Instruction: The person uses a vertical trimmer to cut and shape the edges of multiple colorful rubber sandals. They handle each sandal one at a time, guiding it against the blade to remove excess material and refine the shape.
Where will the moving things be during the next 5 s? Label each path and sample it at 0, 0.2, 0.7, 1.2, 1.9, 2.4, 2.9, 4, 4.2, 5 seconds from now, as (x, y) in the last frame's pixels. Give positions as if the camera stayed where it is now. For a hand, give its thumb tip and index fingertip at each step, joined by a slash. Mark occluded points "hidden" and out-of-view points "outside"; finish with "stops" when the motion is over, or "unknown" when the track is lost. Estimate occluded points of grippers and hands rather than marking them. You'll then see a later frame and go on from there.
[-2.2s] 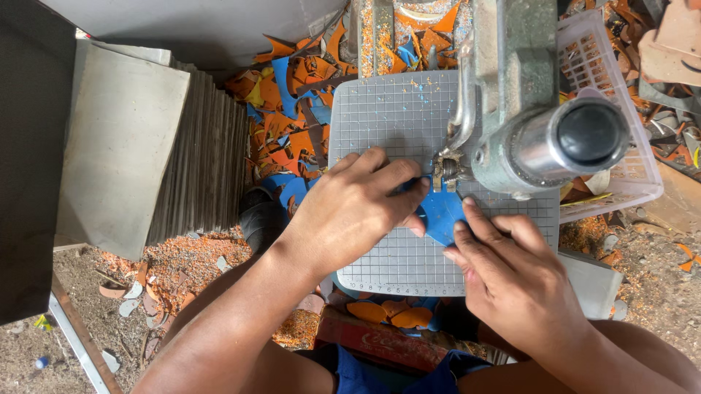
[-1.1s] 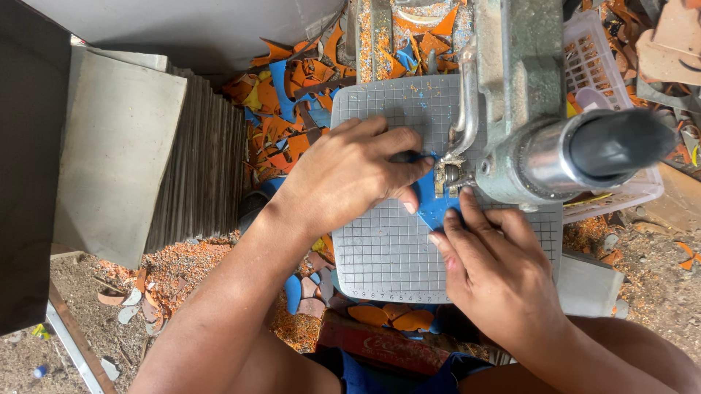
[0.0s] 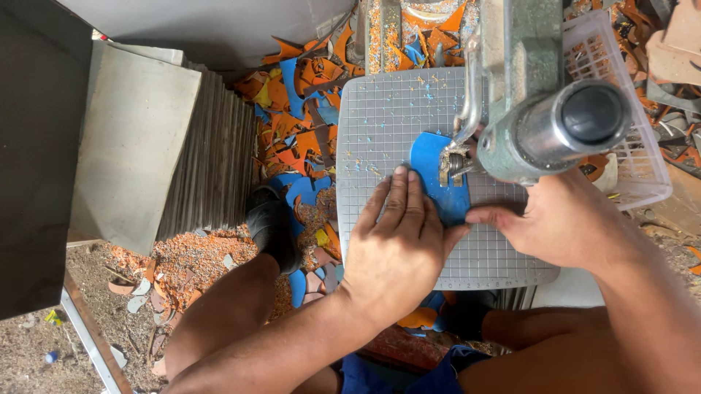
blue rubber sandal piece: (438, 177) (438, 175) (441, 166) (442, 156) (443, 146) (445, 139) (449, 133) (444, 82) (395, 95) hidden
left hand: (465, 229)/(423, 198) (463, 229)/(424, 200) (456, 222)/(424, 187) (446, 215)/(422, 174) (435, 204)/(426, 165) (430, 197)/(423, 160) (428, 189)/(430, 151) (413, 139)/(435, 117) (349, 109)/(350, 79) (193, 171)/(193, 190)
right hand: (469, 220)/(475, 155) (473, 220)/(483, 168) (463, 212)/(479, 150) (458, 210)/(480, 153) (476, 191)/(473, 173) (470, 193)/(469, 175) (470, 189)/(473, 175) (480, 163)/(483, 141) (497, 176)/(501, 159) (411, 264)/(420, 248)

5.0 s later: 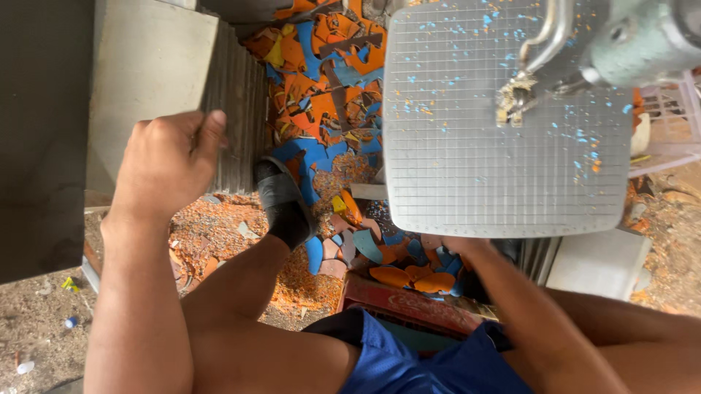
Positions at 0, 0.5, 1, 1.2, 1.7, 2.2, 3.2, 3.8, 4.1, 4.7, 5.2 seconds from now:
brown rubber sandal piece: hidden hidden (497, 218) (489, 194) (501, 173) (509, 164) (509, 163) (504, 157) (502, 155) (501, 148) (500, 143)
left hand: (215, 118)/(214, 141) (248, 115)/(222, 135) (417, 196)/(417, 177) (455, 223)/(462, 174) (478, 200)/(470, 165) (498, 192)/(482, 159) (491, 181)/(476, 154) (485, 175)/(474, 143) (481, 171)/(472, 136) (479, 167)/(472, 131) (478, 158)/(468, 124)
right hand: (431, 233)/(440, 217) (442, 281)/(431, 273) (532, 230)/(515, 217) (553, 203)/(527, 187) (535, 228)/(524, 193) (539, 215)/(536, 186) (537, 211)/(530, 183) (530, 206)/(523, 176) (525, 205)/(520, 175) (516, 197)/(517, 171) (513, 192)/(514, 160)

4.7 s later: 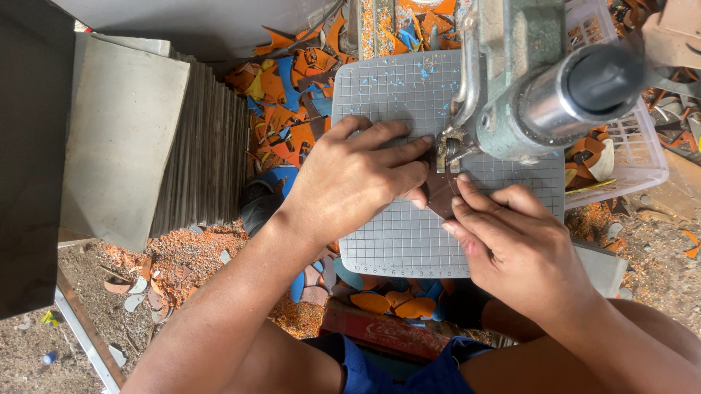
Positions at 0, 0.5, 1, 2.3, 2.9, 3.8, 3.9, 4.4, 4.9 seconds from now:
brown rubber sandal piece: (440, 186) (440, 181) (436, 178) (431, 167) (432, 159) (433, 146) (432, 144) (435, 135) (437, 128)
left hand: (421, 204)/(414, 171) (420, 196)/(411, 165) (417, 186)/(406, 161) (454, 232)/(415, 187) (450, 213)/(417, 177) (442, 202)/(419, 170) (439, 201)/(419, 165) (431, 196)/(420, 156) (426, 186)/(424, 148)
right hand: (459, 230)/(456, 206) (455, 225)/(453, 197) (450, 218)/(455, 194) (467, 210)/(481, 163) (463, 210)/(480, 178) (455, 200)/(478, 173) (453, 200)/(477, 173) (448, 195)/(471, 166) (459, 192)/(470, 166)

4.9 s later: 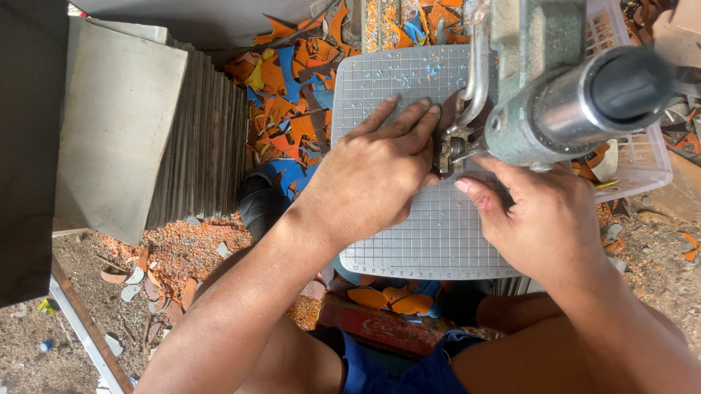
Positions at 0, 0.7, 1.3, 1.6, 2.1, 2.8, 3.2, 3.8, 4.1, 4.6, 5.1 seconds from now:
brown rubber sandal piece: (445, 125) (453, 115) (452, 98) (396, 92) (286, 181) stops
blue rubber sandal piece: hidden hidden hidden hidden hidden hidden (396, 362) (446, 261) (452, 227) (458, 206) (456, 203)
left hand: (430, 183)/(429, 145) (427, 175)/(429, 146) (400, 142)/(452, 111) (367, 105)/(357, 87) (255, 175)/(226, 126) (256, 223)/(253, 190) (300, 222)/(287, 186) (424, 289)/(416, 227) (444, 266)/(423, 213) (459, 249)/(430, 200) (457, 241)/(432, 200)
right hand: (463, 190)/(474, 163) (468, 184)/(476, 149) (464, 183)/(474, 162) (503, 184)/(495, 166) (557, 194)/(563, 183) (387, 273)/(391, 261) (422, 345)/(405, 327) (455, 328)/(451, 268) (489, 286)/(469, 243) (495, 256)/(475, 219) (501, 254)/(476, 218)

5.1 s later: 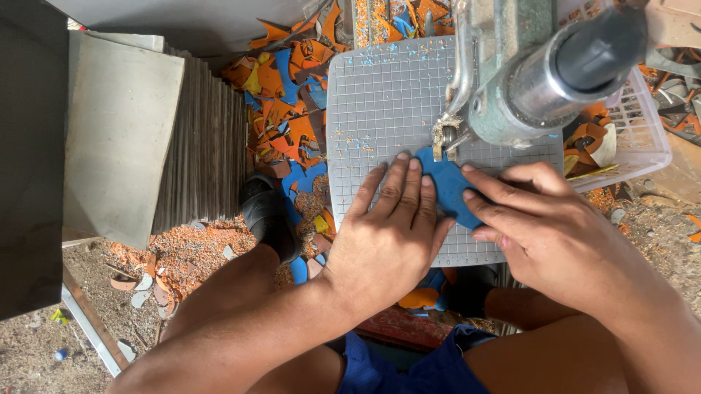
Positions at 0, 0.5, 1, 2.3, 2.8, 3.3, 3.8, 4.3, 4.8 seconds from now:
blue rubber sandal piece: (447, 186) (447, 184) (444, 178) (440, 168) (439, 160) (436, 152) (434, 144) (433, 136) (434, 128)
left hand: (449, 223)/(423, 183) (458, 227)/(423, 178) (452, 220)/(420, 167) (461, 218)/(412, 184) (448, 214)/(410, 169) (433, 207)/(405, 163) (428, 195)/(407, 148) (420, 184)/(410, 137) (418, 171)/(413, 120)
right hand: (495, 236)/(468, 200) (486, 234)/(463, 198) (473, 227)/(461, 189) (471, 207)/(488, 152) (466, 205)/(483, 139) (455, 197)/(480, 140) (451, 191)/(478, 144) (454, 183)/(479, 152) (459, 182)/(486, 157)

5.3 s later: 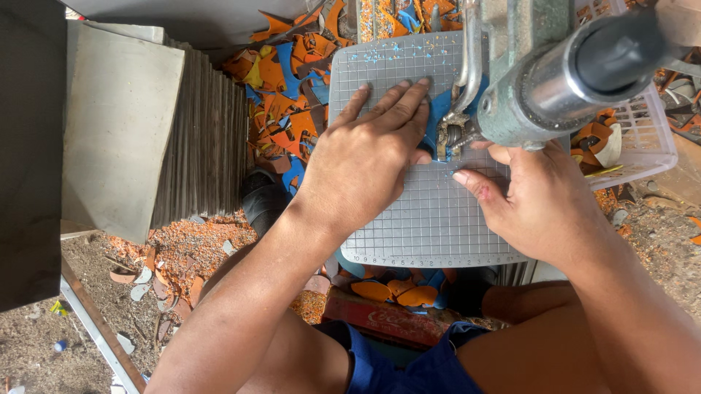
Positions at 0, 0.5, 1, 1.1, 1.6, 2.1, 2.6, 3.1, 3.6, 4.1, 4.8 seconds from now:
blue rubber sandal piece: (441, 116) (445, 78) (373, 71) (337, 80) (283, 157) stops
blue rubber sandal piece: hidden hidden hidden hidden hidden hidden (396, 279) (437, 232) (443, 210) (447, 197) (451, 194)
left hand: (422, 159)/(424, 107) (401, 111)/(438, 75) (366, 99)/(344, 72) (332, 107)/(309, 65) (240, 194)/(216, 154) (235, 213)/(221, 171) (237, 218)/(220, 174) (314, 218)/(306, 180) (421, 236)/(417, 198) (429, 222)/(422, 182) (436, 215)/(423, 179)
right hand: (463, 177)/(489, 132) (462, 170)/(480, 120) (487, 172)/(500, 151) (502, 167)/(507, 153) (557, 166)/(568, 109) (403, 237)/(412, 227) (408, 281)/(393, 265) (494, 269)/(467, 250) (476, 264)/(470, 223) (492, 241)/(468, 216) (490, 237)/(472, 210)

